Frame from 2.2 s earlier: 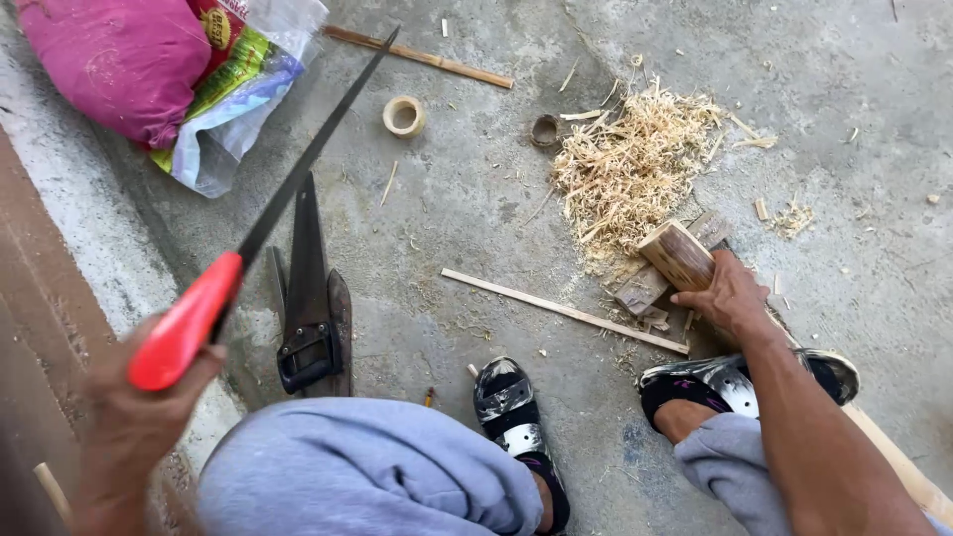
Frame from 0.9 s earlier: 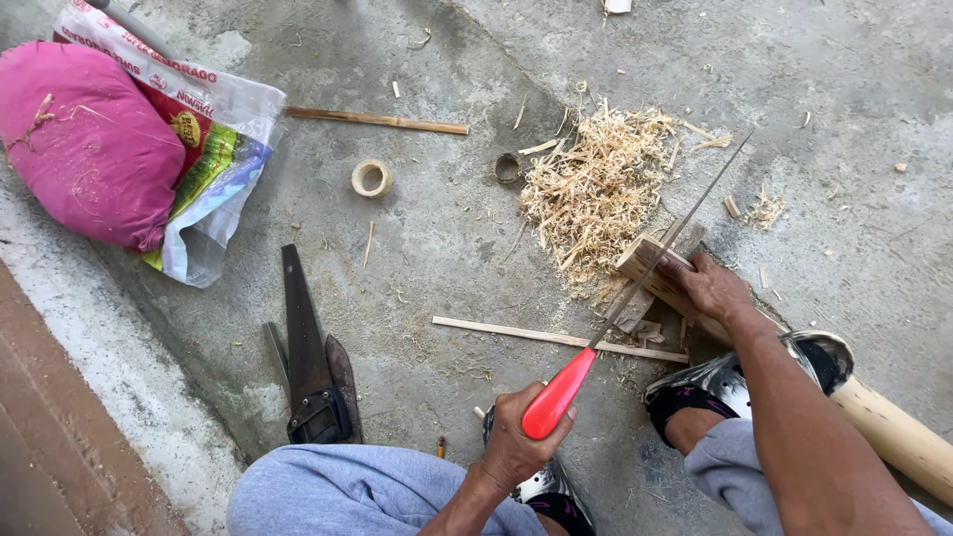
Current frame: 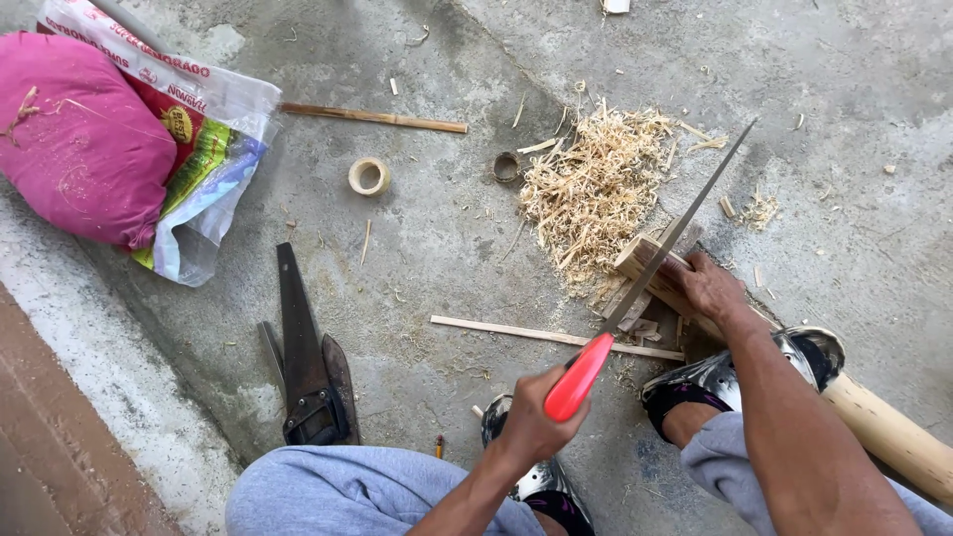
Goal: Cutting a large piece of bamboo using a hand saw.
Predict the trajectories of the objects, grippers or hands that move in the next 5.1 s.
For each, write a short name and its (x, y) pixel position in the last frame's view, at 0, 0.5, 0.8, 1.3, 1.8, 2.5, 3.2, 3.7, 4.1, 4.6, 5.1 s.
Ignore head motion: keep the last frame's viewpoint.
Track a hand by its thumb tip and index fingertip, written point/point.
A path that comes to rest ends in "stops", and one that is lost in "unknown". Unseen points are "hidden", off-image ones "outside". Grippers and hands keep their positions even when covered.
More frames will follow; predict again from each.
red-handled hand saw: (624, 305) (580, 359) (634, 287) (573, 365) (587, 354) (568, 373) (595, 325) (564, 372) (603, 319) (632, 277) (627, 278)
left hand: (586, 405)/(576, 393) (542, 455)/(534, 438) (601, 361)/(590, 360) (536, 461)/(526, 450) (543, 451)/(535, 443) (531, 465)/(526, 450) (556, 418)/(545, 408) (527, 460)/(521, 446) (560, 416)/(553, 405) (600, 354)/(590, 350) (592, 349)/(582, 345)
right hand: (673, 268)/(684, 268) (666, 262)/(685, 271) (669, 267)/(684, 261) (658, 313)/(690, 281) stops

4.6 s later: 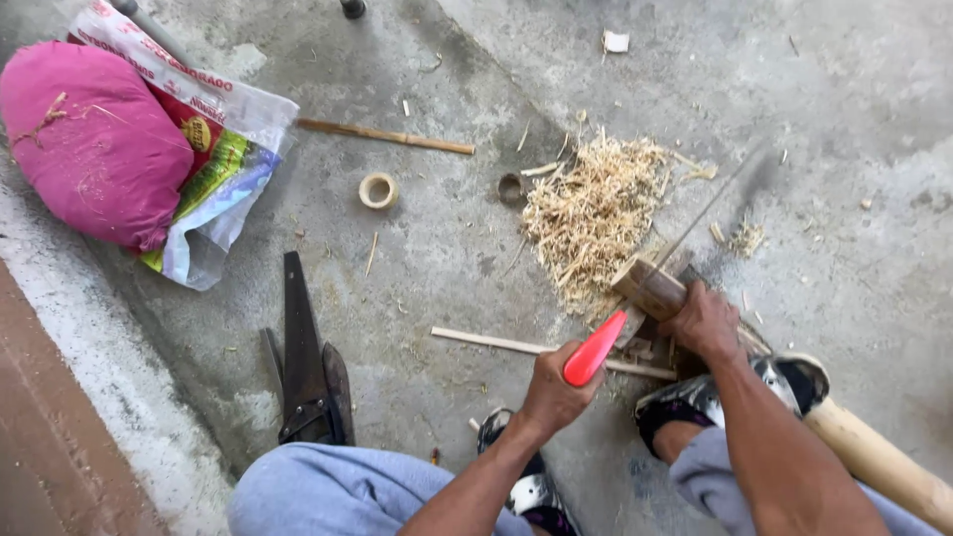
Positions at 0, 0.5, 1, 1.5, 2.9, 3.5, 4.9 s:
red-handled hand saw: (634, 295) (630, 296) (562, 379) (613, 311) (593, 338) (571, 372) (614, 296)
left hand: (603, 368)/(593, 364) (595, 363)/(585, 360) (517, 476)/(510, 461) (578, 397)/(569, 383) (553, 425)/(542, 417) (518, 465)/(514, 454) (575, 383)/(569, 379)

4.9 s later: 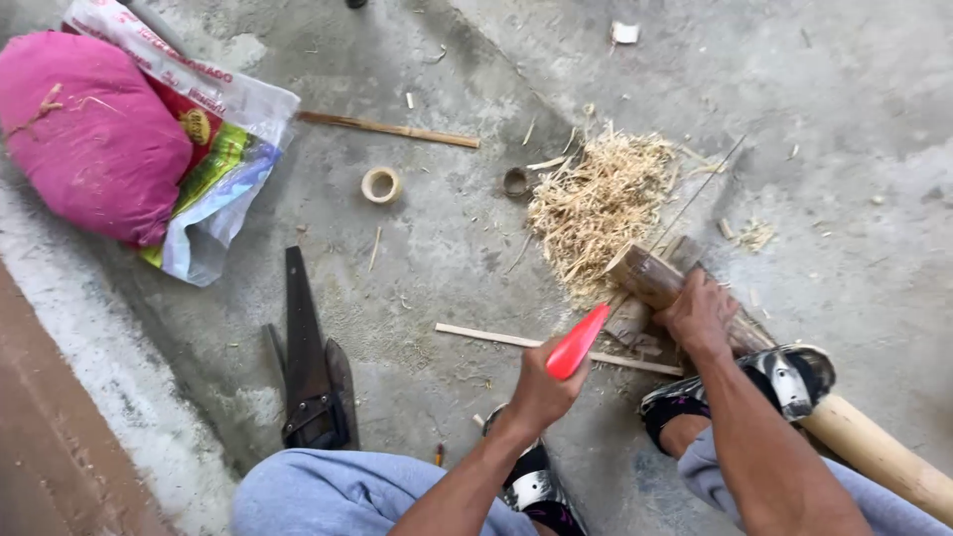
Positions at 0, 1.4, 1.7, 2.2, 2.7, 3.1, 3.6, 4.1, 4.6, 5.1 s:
red-handled hand saw: (622, 286) (589, 339) (597, 340) (626, 294) (594, 348) (619, 316) (621, 304) (613, 314) (620, 310) (606, 326)
left hand: (580, 373)/(574, 369) (550, 428)/(540, 422) (553, 426)/(545, 420) (591, 372)/(580, 370) (549, 458)/(539, 448) (577, 402)/(566, 397) (589, 391)/(577, 388) (577, 398)/(562, 398) (584, 396)/(574, 392) (563, 419)/(553, 415)

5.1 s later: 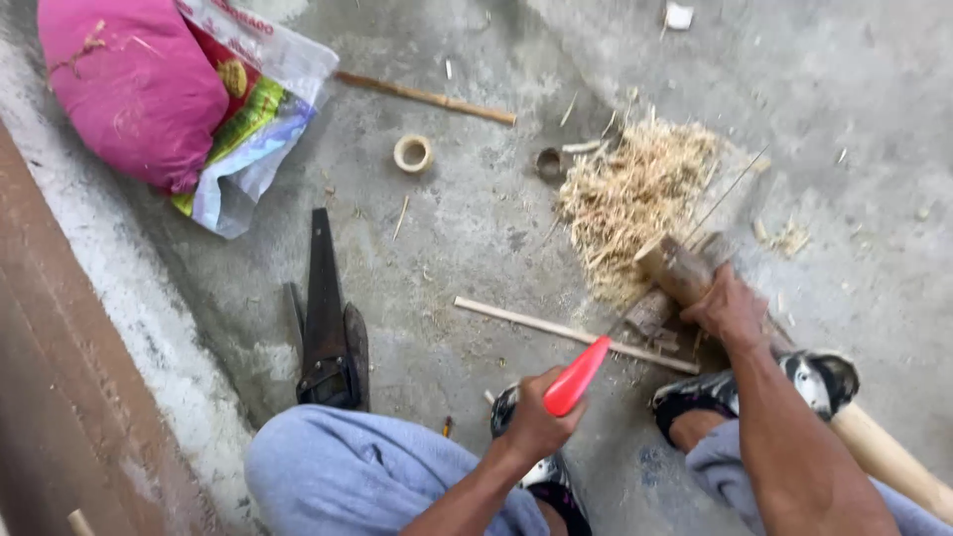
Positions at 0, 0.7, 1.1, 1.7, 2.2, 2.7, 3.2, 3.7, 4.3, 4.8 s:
red-handled hand saw: (625, 317) (612, 334) (628, 312) (524, 300) (556, 321) (578, 342) (587, 346) (612, 330) (577, 376) (586, 369)
left hand: (576, 407)/(565, 402) (567, 415)/(558, 401) (581, 400)/(569, 394) (494, 414)/(481, 411) (515, 430)/(499, 424) (528, 441)/(507, 437) (527, 436)/(512, 429) (558, 426)/(542, 424) (532, 471)/(522, 463) (542, 467)/(533, 453)
right hand: (681, 316)/(714, 283) (690, 315)/(719, 284) (685, 317)/(715, 280) (694, 242)/(702, 240) (677, 326)/(709, 281) (684, 322)/(711, 286) (689, 309)/(721, 282) (688, 314)/(722, 285) (691, 319)/(715, 283) (691, 319)/(718, 277)

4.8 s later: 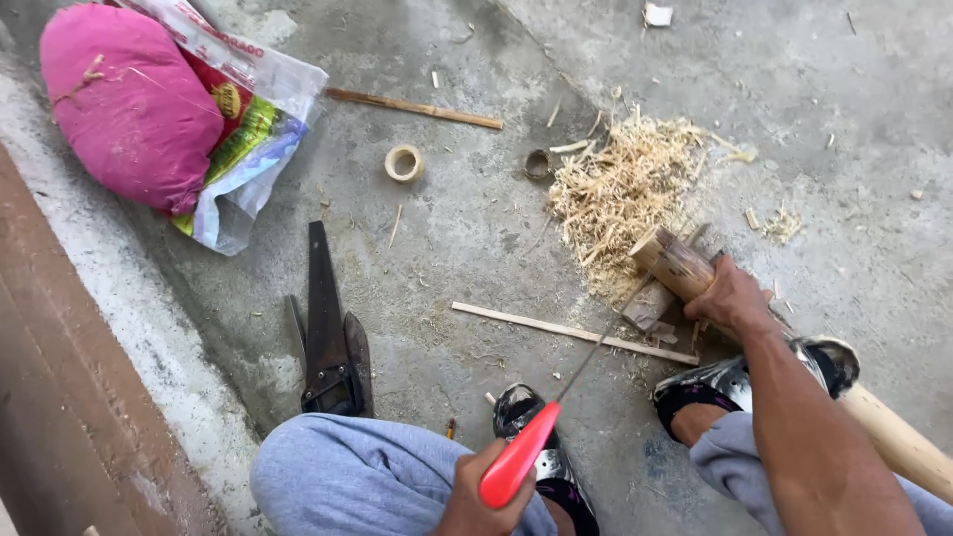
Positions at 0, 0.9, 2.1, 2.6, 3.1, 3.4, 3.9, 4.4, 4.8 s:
red-handled hand saw: (582, 368) (560, 344) (550, 337) (570, 338) (585, 347) (587, 349) (563, 380) (608, 330) (642, 280)
large bamboo pole: (777, 325) (796, 341) (790, 356) (780, 338) (788, 325) stops
left hand: (541, 466)/(532, 453) (525, 450)/(506, 452) (516, 445)/(504, 430) (529, 442)/(510, 436) (534, 447)/(515, 445) (537, 445)/(515, 446) (510, 479)/(503, 465) (556, 435)/(542, 427) (595, 366)/(585, 366)
right hand: (691, 315)/(717, 273) (676, 318)/(714, 277) (677, 262)/(697, 282) (667, 309)/(709, 280) (678, 263)/(713, 271) (679, 256)/(715, 270) stops

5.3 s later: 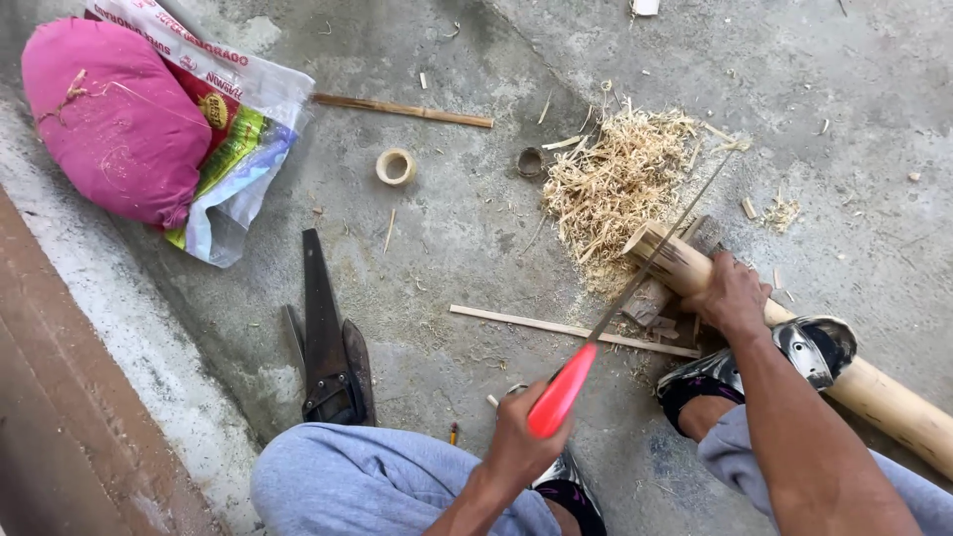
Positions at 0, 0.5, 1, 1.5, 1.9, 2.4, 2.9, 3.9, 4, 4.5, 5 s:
red-handled hand saw: (612, 311) (640, 273) (602, 309) (629, 275) (570, 361) (556, 377) (601, 322) (634, 262) (633, 272) (588, 335) (602, 316)
left hand: (570, 412)/(558, 406) (601, 359)/(588, 356) (558, 399)/(543, 398) (588, 362)/(578, 359) (533, 452)/(524, 446) (519, 466)/(511, 456) (554, 413)/(545, 404) (600, 344)/(591, 344) (600, 345)/(590, 344) (543, 440)/(529, 435) (559, 406)/(551, 394)

